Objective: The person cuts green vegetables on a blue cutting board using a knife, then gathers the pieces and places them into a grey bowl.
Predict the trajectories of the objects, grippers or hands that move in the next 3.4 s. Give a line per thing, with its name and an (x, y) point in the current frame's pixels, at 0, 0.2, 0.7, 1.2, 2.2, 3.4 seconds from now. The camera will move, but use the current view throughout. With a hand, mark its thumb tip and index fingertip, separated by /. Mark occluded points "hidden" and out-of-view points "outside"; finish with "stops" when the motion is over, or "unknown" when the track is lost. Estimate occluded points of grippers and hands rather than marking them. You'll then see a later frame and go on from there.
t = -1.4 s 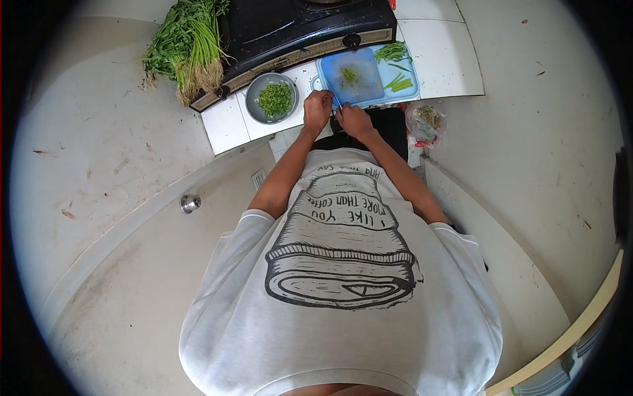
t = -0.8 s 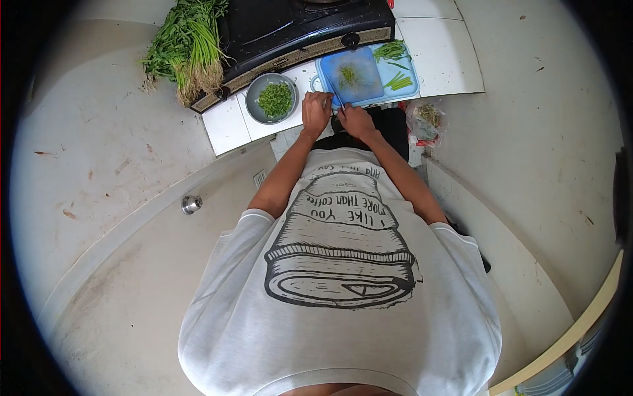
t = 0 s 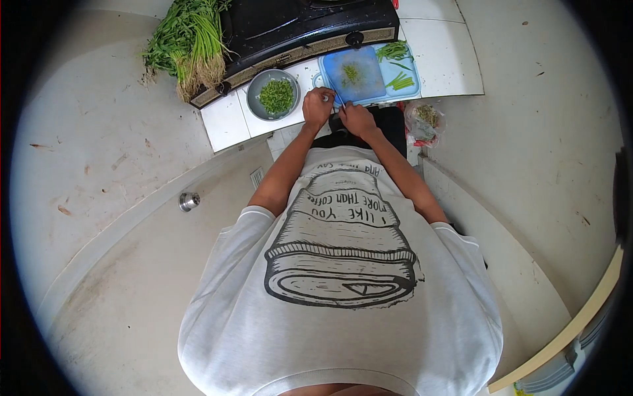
kitchen knife with red handle: (340, 98) (340, 97) (339, 98) (347, 95) (365, 87) (372, 86)
left hand: (332, 95)/(332, 93) (332, 95)/(331, 93) (331, 95)/(330, 93) (333, 96)/(325, 94) (352, 99)/(368, 82) (354, 102)/(371, 80)
right hand: (340, 109)/(348, 111) (341, 109)/(350, 110) (340, 110)/(349, 111) (346, 104)/(356, 105) (376, 104)/(380, 97) (371, 91)/(371, 102)

